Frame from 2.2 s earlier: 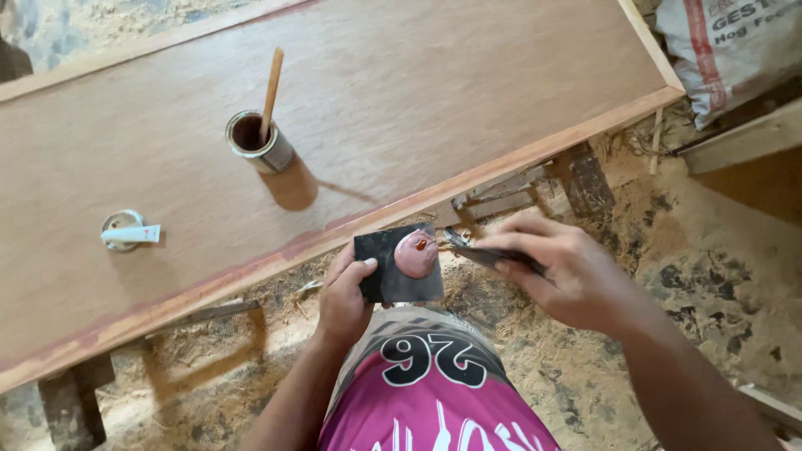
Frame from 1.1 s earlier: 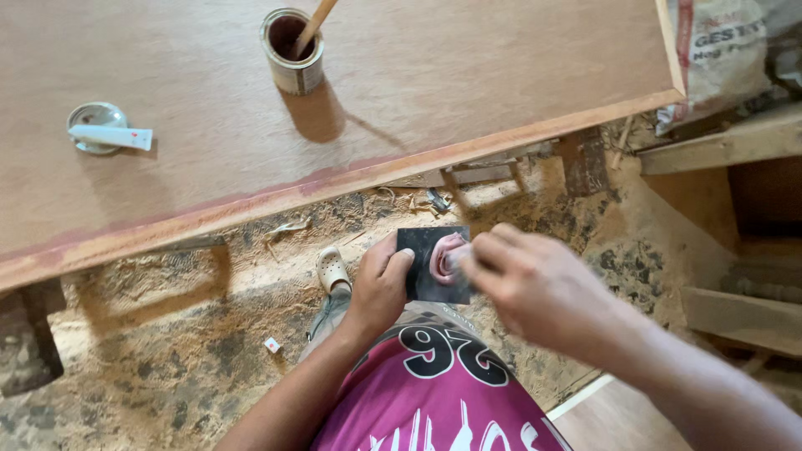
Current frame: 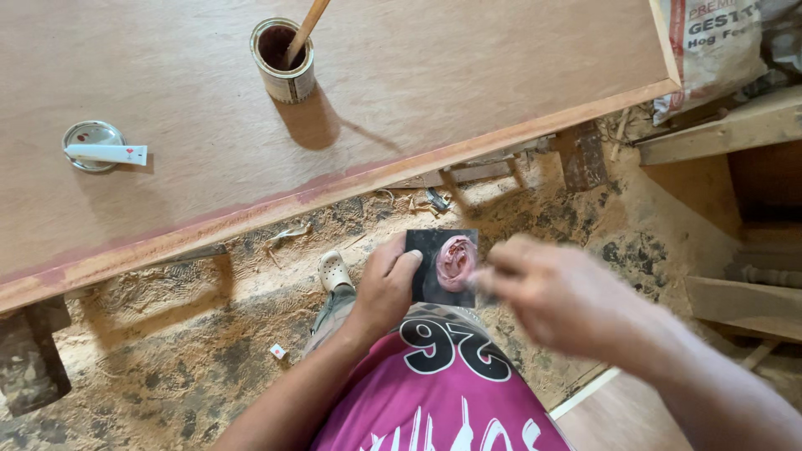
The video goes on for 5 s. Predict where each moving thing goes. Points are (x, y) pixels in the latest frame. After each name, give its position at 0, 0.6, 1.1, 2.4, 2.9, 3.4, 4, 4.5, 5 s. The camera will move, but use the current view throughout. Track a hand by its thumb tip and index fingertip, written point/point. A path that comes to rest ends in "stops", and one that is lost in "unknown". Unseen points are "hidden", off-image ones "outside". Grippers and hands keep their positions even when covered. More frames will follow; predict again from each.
metal scraper with a mound of pink putty: (441, 267) (443, 254) (445, 248) (441, 247) (449, 248) (454, 247) stops
flat metal putty spreader: (484, 283) (482, 279) (467, 262) (478, 281) (482, 251) (497, 249) (503, 240) (476, 260) (480, 244)
left hand: (416, 251)/(429, 253) (418, 240)/(435, 236) (423, 238)/(439, 240) (417, 237)/(436, 231) (427, 235)/(446, 234) (429, 237)/(447, 233) (431, 232)/(450, 229) stops
right hand: (496, 291)/(471, 285) (498, 281)/(466, 272) (484, 279)/(465, 261) (501, 301)/(475, 278) (500, 265)/(472, 243) (524, 256)/(487, 240) (533, 246)/(497, 228) (511, 287)/(474, 259) (517, 260)/(484, 235)

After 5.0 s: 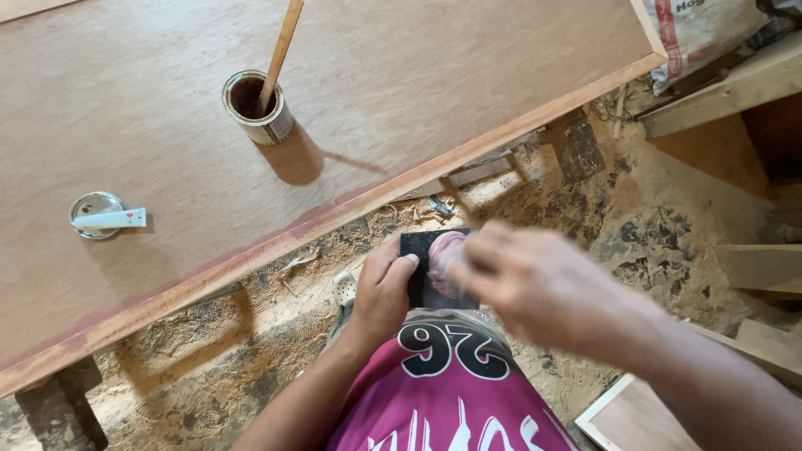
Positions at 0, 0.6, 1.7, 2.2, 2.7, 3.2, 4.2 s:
metal scraper with a mound of pink putty: (435, 268) (432, 265) (433, 268) (427, 266) (420, 265) (414, 268) (434, 272)
flat metal putty spreader: (454, 272) (468, 263) (471, 257) (467, 266) (440, 293) (431, 293) (457, 303)
left hand: (414, 259)/(432, 255) (410, 256)/(431, 245) (405, 263)/(426, 256) (400, 259)/(421, 251) (397, 257)/(419, 249) (390, 262)/(413, 252) (412, 263)/(432, 258)
right hand: (492, 284)/(457, 262) (493, 275)/(459, 258) (493, 264)/(464, 240) (486, 268)/(449, 258) (462, 304)/(429, 284) (457, 321)/(430, 294) (487, 332)/(454, 300)

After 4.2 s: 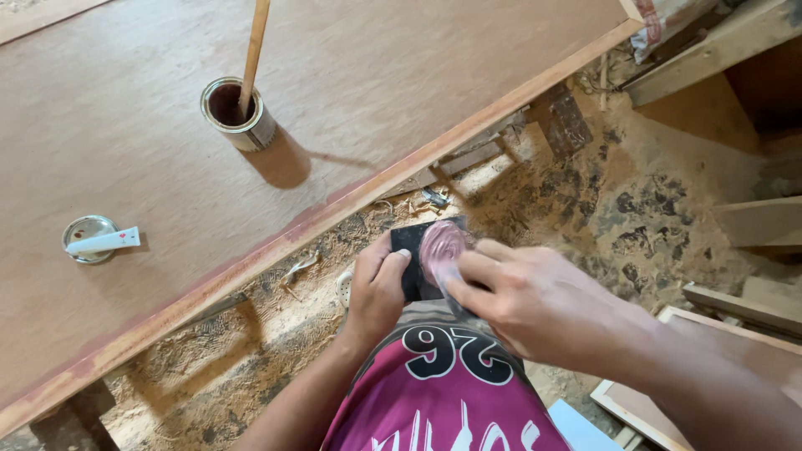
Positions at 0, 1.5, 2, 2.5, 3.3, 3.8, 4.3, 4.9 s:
metal scraper with a mound of pink putty: (427, 259) (611, 178) (550, 133) (538, 115) (512, 136) (541, 129) (551, 129) (560, 122)
flat metal putty spreader: (451, 286) (676, 178) (627, 123) (584, 107) (577, 45) (559, 68) (577, 60) (593, 55)
left hand: (404, 253)/(423, 246) (578, 164)/(588, 155) (527, 123)/(531, 129) (522, 117)/(528, 113) (508, 142)/(502, 139) (535, 138)/(532, 128) (543, 138)/(538, 129) (551, 129)/(547, 123)
right hand: (483, 310)/(447, 283) (692, 159)/(670, 159) (650, 128)/(631, 116) (608, 111)/(587, 103) (577, 46)/(565, 49) (565, 69)/(548, 71) (586, 61)/(570, 63) (595, 56)/(584, 57)

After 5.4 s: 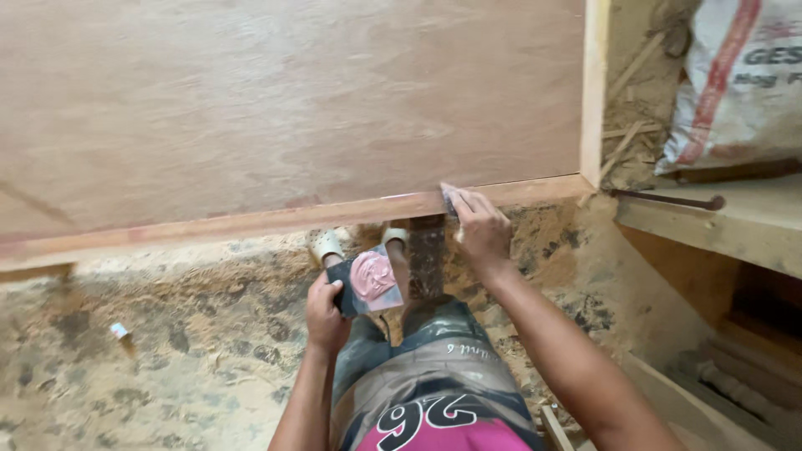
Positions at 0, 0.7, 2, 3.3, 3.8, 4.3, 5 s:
metal scraper with a mound of pink putty: (363, 283) (356, 280) (385, 252) (440, 228) (506, 226) (458, 195) (451, 240)
flat metal putty spreader: (451, 200) (442, 210) (450, 201) (527, 206) (564, 250) (539, 225) (523, 193)
left hand: (347, 288)/(347, 275) (339, 290)/(334, 276) (373, 268)/(363, 253) (424, 240)/(421, 228) (486, 221)/(498, 208) (436, 203)/(444, 202) (426, 240)/(439, 236)
right hand: (466, 214)/(447, 187) (442, 215)/(421, 202) (453, 214)/(437, 191) (526, 223)/(506, 201) (592, 261)/(560, 244) (561, 228)/(529, 228) (542, 196)/(526, 183)

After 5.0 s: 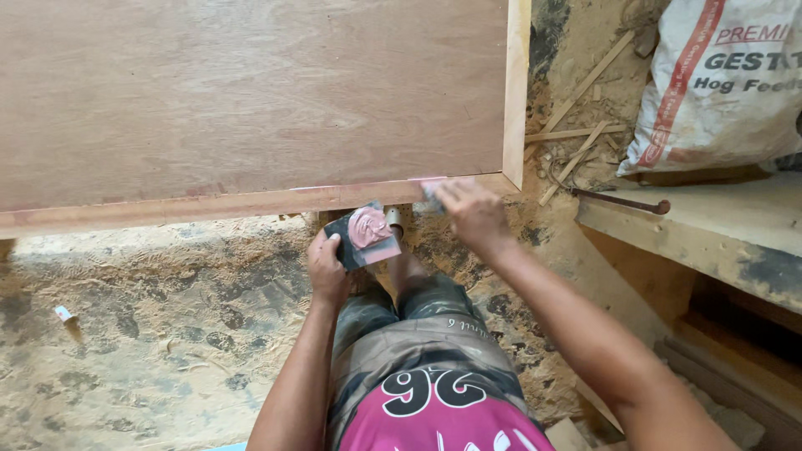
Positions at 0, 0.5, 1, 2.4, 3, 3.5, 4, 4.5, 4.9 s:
metal scraper with a mound of pink putty: (362, 237) (365, 229) (356, 225) (430, 207) (402, 174) (381, 204) (382, 213) (385, 217) (393, 207)
flat metal putty spreader: (435, 192) (456, 200) (443, 182) (469, 242) (483, 199) (481, 193) (478, 185) (475, 190) (476, 198)
left hand: (334, 237)/(351, 233) (341, 230)/(350, 218) (335, 233)/(337, 223) (409, 191)/(417, 187) (376, 162)/(391, 162) (364, 209)/(367, 194) (363, 219)/(362, 205) (366, 216)/(369, 208) (368, 196)/(378, 189)
right hand: (453, 195)/(438, 181) (466, 199)/(449, 183) (445, 193)/(432, 180) (479, 270)/(459, 253) (489, 211)/(475, 195) (484, 205)/(473, 185) (481, 192)/(470, 176) (478, 199)/(467, 183) (486, 207)/(467, 187)

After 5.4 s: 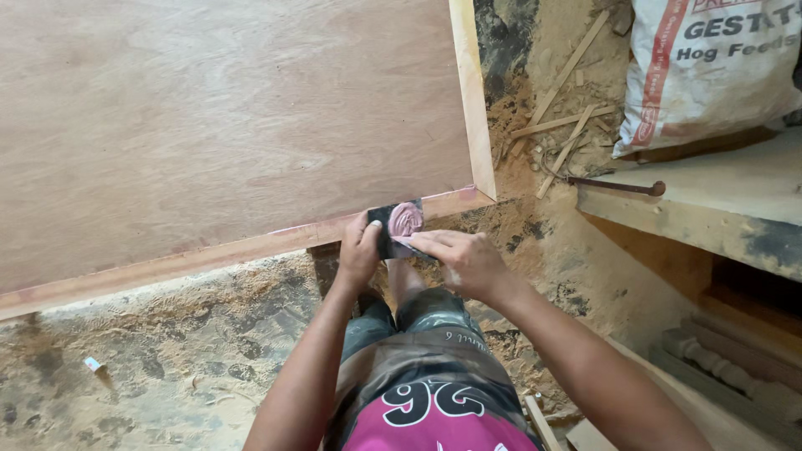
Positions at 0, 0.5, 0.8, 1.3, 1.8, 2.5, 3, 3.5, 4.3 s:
metal scraper with a mound of pink putty: (396, 229) (377, 196) (370, 217) (367, 236) (367, 241) (363, 245) (351, 249) (321, 270) (321, 263)
flat metal putty spreader: (416, 246) (448, 228) (465, 203) (446, 219) (452, 216) (450, 208) (430, 226) (387, 220) (415, 232)
left hand: (376, 223)/(389, 214) (353, 196)/(366, 191) (345, 216)/(358, 206) (342, 235)/(354, 227) (342, 244)/(355, 237) (339, 248)/(351, 242) (324, 254)/(334, 244) (295, 277)/(308, 269) (306, 271)/(303, 264)
right hand: (446, 251)/(409, 238) (469, 226)/(432, 226) (472, 211)/(454, 198) (455, 222)/(435, 210) (462, 225)/(439, 210) (457, 218)/(438, 204) (440, 228)/(423, 216) (388, 232)/(375, 218) (422, 233)/(403, 222)

